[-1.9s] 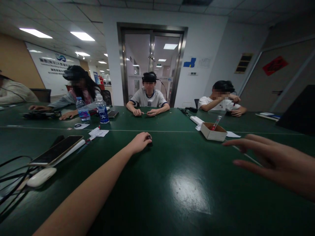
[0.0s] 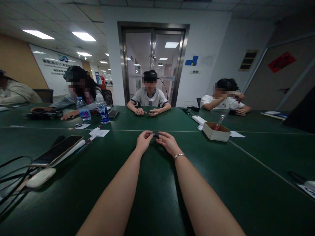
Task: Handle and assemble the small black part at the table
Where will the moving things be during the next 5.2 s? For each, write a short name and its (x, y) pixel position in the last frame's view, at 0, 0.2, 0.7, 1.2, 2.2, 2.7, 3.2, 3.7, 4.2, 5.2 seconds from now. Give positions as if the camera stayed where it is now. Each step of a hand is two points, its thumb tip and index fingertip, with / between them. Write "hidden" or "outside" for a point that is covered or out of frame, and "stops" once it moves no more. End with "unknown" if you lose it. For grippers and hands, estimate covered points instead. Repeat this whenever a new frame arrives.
left hand: (153, 135)/(152, 133) (153, 135)/(152, 134) (153, 135)/(152, 134) (153, 135)/(152, 135) (152, 134)/(151, 139) (152, 133)/(151, 140) (151, 132)/(151, 141) (150, 132)/(150, 142) (155, 134)/(153, 135) (151, 135)/(153, 134)

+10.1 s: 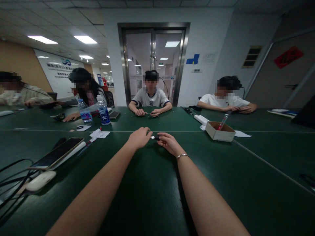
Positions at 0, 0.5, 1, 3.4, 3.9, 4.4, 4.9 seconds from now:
small black part with silver tip: (156, 138) (155, 140) (155, 140) (202, 179) (158, 142) (156, 140) (160, 137)
left hand: (152, 132)/(150, 132) (152, 136)/(153, 135) (152, 135)/(154, 139) unknown
right hand: (158, 138)/(158, 134) (157, 140)/(157, 135) (157, 139)/(158, 137) (200, 186)/(191, 176) (154, 148)/(154, 145) (152, 144)/(154, 141) (158, 143)/(155, 142)

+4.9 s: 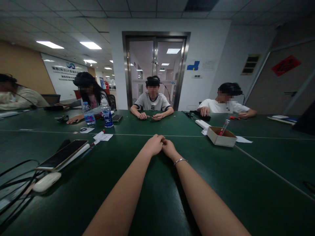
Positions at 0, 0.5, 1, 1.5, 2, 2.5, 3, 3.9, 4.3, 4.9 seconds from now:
left hand: (161, 142)/(165, 139) (155, 142)/(156, 139) (155, 143)/(155, 140) (156, 142)/(155, 141) (157, 143)/(156, 143) (156, 141)/(155, 146) (154, 139)/(153, 149) (156, 141)/(155, 139) stops

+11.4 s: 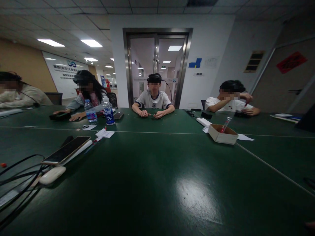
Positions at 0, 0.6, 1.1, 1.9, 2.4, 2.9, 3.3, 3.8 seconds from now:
small black part with silver tip: hidden hidden (114, 174) (160, 139) stops

